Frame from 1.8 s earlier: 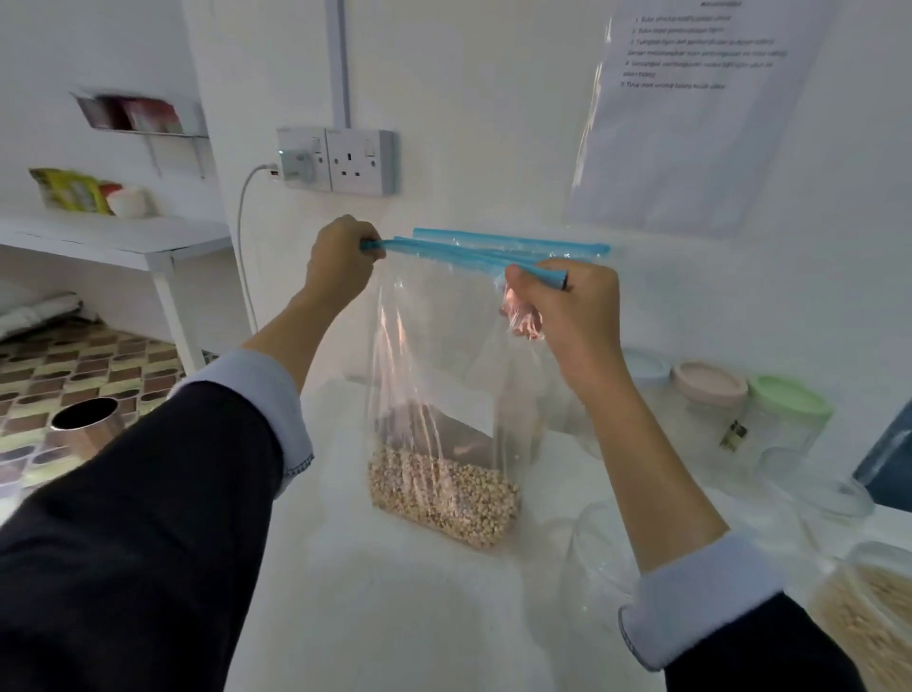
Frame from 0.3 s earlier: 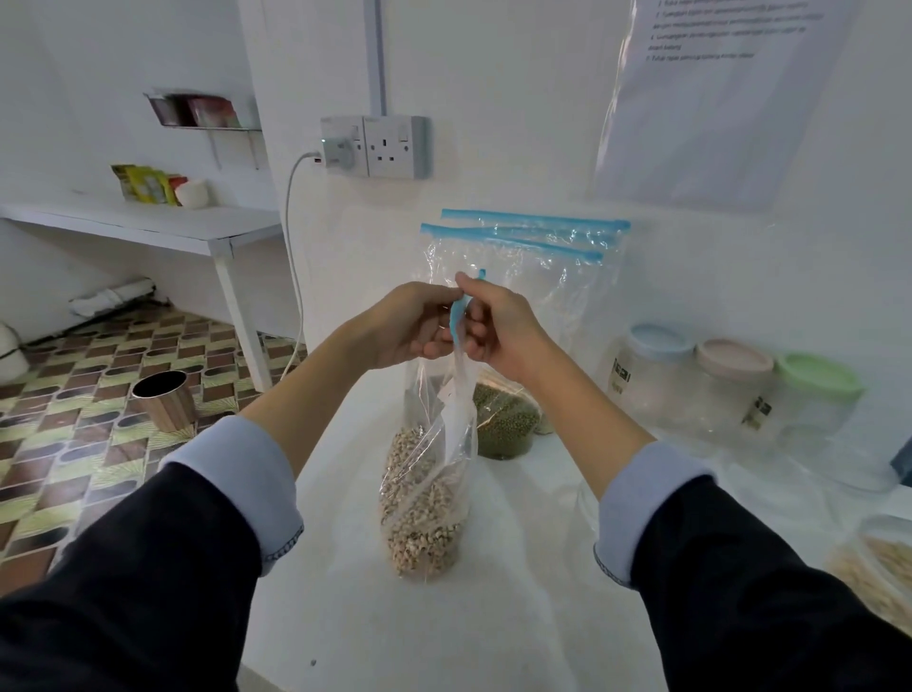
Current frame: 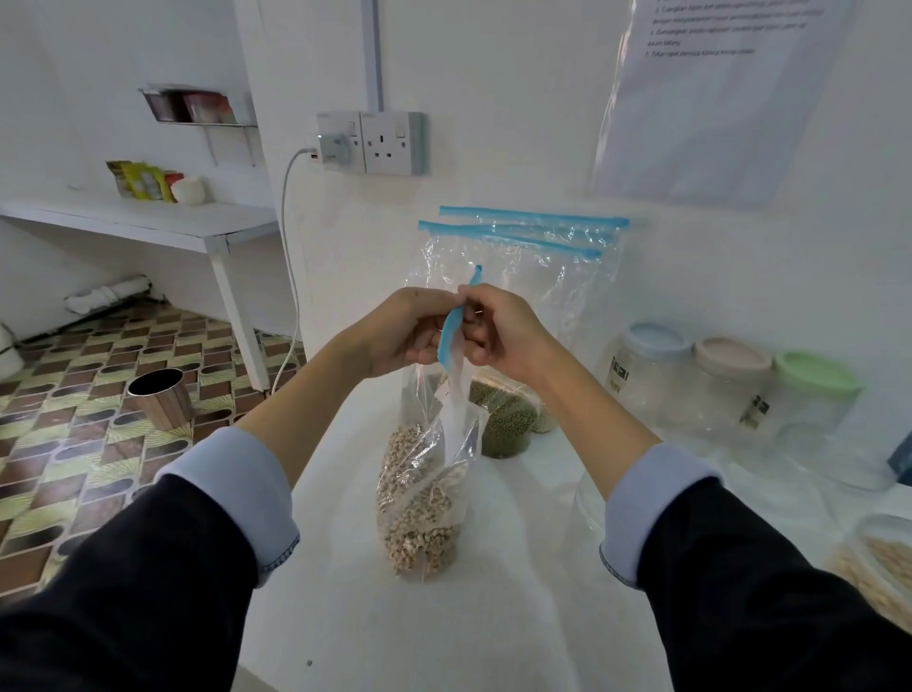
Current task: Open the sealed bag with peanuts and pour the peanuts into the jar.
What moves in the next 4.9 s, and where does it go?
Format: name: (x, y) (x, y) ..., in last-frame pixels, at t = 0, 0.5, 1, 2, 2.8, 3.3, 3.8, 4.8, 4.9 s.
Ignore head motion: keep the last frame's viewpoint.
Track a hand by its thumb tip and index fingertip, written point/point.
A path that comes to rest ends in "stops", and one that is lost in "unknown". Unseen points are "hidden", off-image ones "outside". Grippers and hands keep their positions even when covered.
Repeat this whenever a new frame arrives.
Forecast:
clear zip bag of peanuts with blue seal: (429, 435) (425, 437) (437, 420) (455, 420) (444, 417) (443, 420) (433, 426) (443, 462) (445, 459)
left hand: (460, 298)/(469, 322) (446, 309)/(428, 328) (442, 282)/(445, 280) (436, 249)/(442, 266) (379, 245)/(391, 254) (432, 248)/(416, 285) (462, 282)/(462, 304) (470, 399)/(461, 374) (457, 381)/(451, 370)
right hand: (456, 290)/(473, 316) (451, 304)/(430, 316) (459, 291)/(478, 323) (458, 286)/(462, 286) (477, 333)/(504, 348) (438, 322)/(454, 324) (456, 309)/(464, 316) (474, 354)/(473, 360) (479, 337)/(479, 332)

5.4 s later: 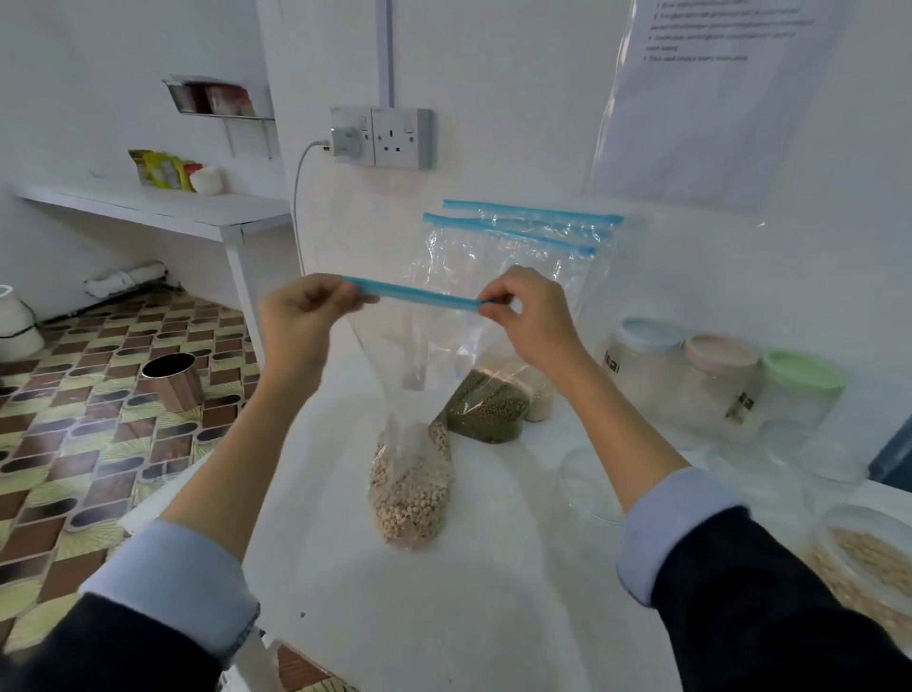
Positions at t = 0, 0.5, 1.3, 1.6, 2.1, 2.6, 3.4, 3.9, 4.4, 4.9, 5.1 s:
clear zip bag of peanuts with blue seal: (416, 402) (412, 400) (424, 409) (435, 403) (437, 402) (442, 400) (437, 376) (456, 389) (465, 390) (466, 383) (470, 363)
left hand: (355, 287)/(364, 284) (301, 264)/(335, 295) (479, 277)/(479, 303) (469, 291)/(476, 301) (478, 289)/(480, 299) (467, 305)/(474, 299) (352, 238)/(352, 237) (379, 231)/(394, 250) (444, 265)/(445, 259) (433, 244)/(427, 246) (419, 336)/(428, 334)
right hand: (480, 305)/(479, 299) (531, 288)/(524, 283) (457, 272)/(470, 309) (482, 310)/(474, 310) (484, 327)/(480, 313) (478, 303)/(488, 307) (554, 263)/(568, 257) (534, 259)/(555, 257) (509, 244)/(515, 241) (442, 262)/(454, 254) (434, 222)/(446, 230)

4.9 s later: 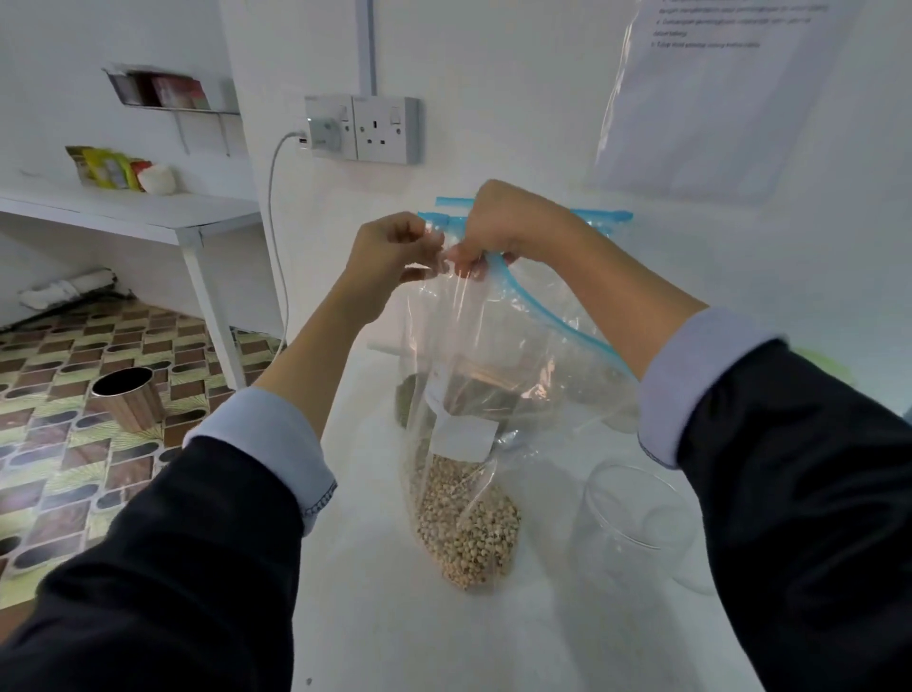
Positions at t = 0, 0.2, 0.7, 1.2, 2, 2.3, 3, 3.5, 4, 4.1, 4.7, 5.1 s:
clear zip bag of peanuts with blue seal: (482, 399) (484, 376) (477, 356) (480, 344) (498, 355) (523, 341) (560, 335) (569, 343) (553, 352) (550, 349) (546, 340) (559, 341)
left hand: (438, 245)/(433, 248) (421, 347)/(431, 345) (369, 391)/(397, 403) (367, 376)/(386, 379) (327, 305)/(346, 302) (339, 279)/(361, 269) (341, 245)/(359, 239) (342, 226)/(356, 210) (340, 214)/(351, 220) (331, 205)/(341, 210) (342, 171)/(359, 172) (383, 155)/(413, 166)
right hand: (450, 265)/(463, 256) (443, 221)/(458, 230) (432, 204)/(448, 215) (466, 183)/(478, 201) (568, 234)/(571, 239) (640, 208)/(629, 210) (745, 198)/(726, 202) (771, 235)/(764, 238) (730, 243)/(723, 246) (729, 243)/(722, 246) (745, 274)/(727, 280) (767, 276)/(744, 286)

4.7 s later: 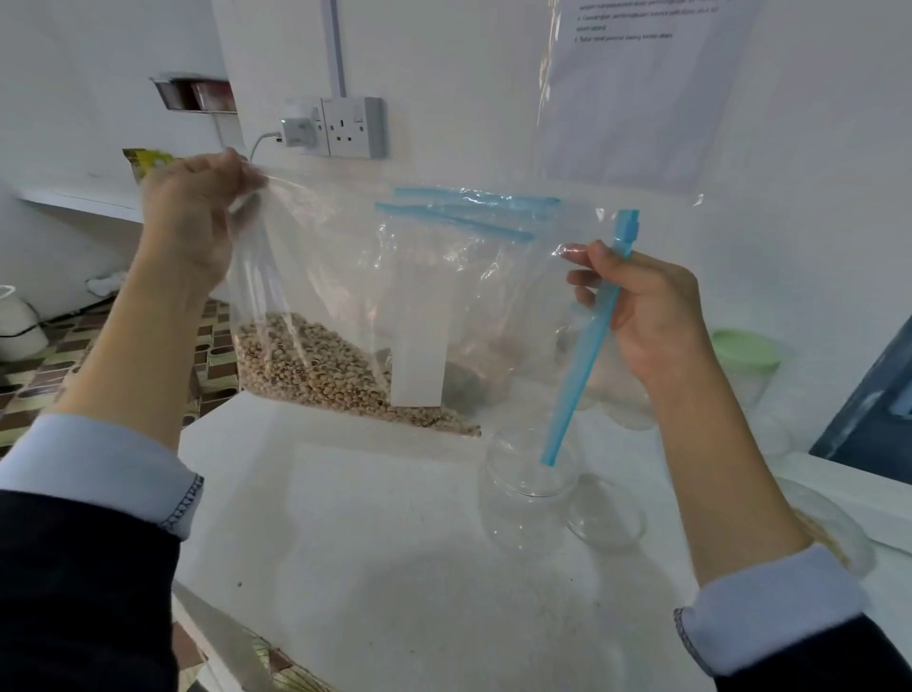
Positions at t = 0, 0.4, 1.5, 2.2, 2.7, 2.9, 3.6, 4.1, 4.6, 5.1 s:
clear zip bag of peanuts with blue seal: (413, 307) (416, 306) (431, 310) (407, 315) (398, 312) stops
left hand: (245, 167)/(243, 168) (264, 154)/(271, 162) (285, 119)/(299, 139) (240, 132)/(250, 139) (226, 128)/(239, 138) (224, 123)/(228, 133) (225, 128)/(225, 132) (223, 129)/(231, 139) (227, 132)/(231, 135) (223, 116)/(216, 138)
right hand: (586, 250)/(572, 256) (606, 252)/(588, 261) (624, 277)/(611, 285) (588, 254)/(578, 266) (584, 244)/(570, 257) (579, 246)/(569, 258) stops

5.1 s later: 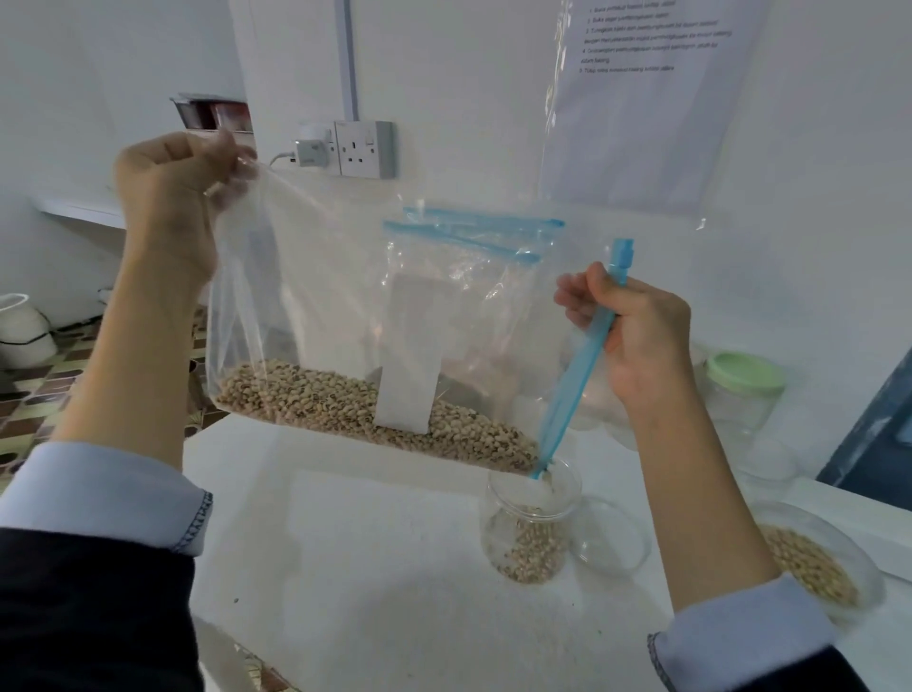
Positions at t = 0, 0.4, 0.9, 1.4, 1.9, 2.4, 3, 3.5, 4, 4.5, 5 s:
clear zip bag of peanuts with blue seal: (403, 328) (401, 329) (395, 333) (399, 336) stops
left hand: (243, 140)/(236, 161) (243, 135)/(237, 156) (228, 135)/(222, 157) (247, 144)/(238, 164) (263, 157)/(258, 175) (255, 151)/(250, 163) (265, 149)/(264, 168) (263, 142)/(263, 165) (258, 142)/(256, 158) (243, 127)/(250, 156) (243, 120)/(247, 150)
right hand: (580, 269)/(570, 281) (575, 262)/(565, 276) (571, 267)/(561, 279) (566, 275)/(556, 287) (540, 275)/(530, 286) (545, 274)/(536, 284) (544, 278)/(535, 288) (558, 275)/(547, 289) (565, 270)/(549, 298) (570, 282)/(561, 295) (570, 281)/(562, 295)

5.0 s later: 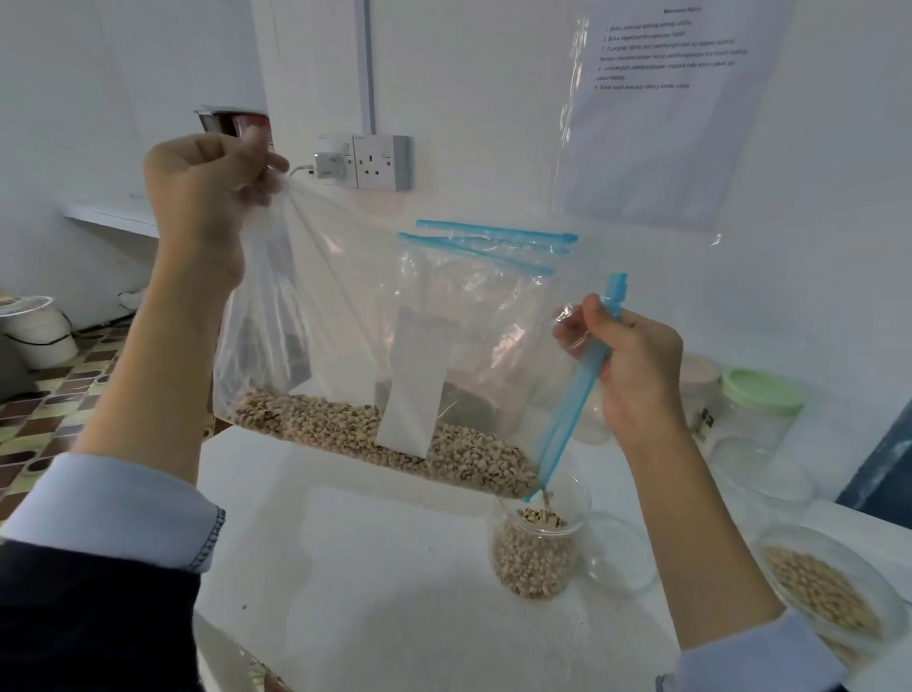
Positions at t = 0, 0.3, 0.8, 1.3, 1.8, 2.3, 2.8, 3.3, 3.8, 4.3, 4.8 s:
left hand: (268, 138)/(271, 167) (265, 138)/(270, 167) (257, 133)/(262, 161) (255, 128)/(257, 156) (251, 123)/(252, 151) (272, 130)/(275, 155) (281, 136)/(282, 161) (276, 137)/(275, 165) (268, 133)/(267, 164) (274, 119)/(278, 149) (270, 115)/(272, 146)

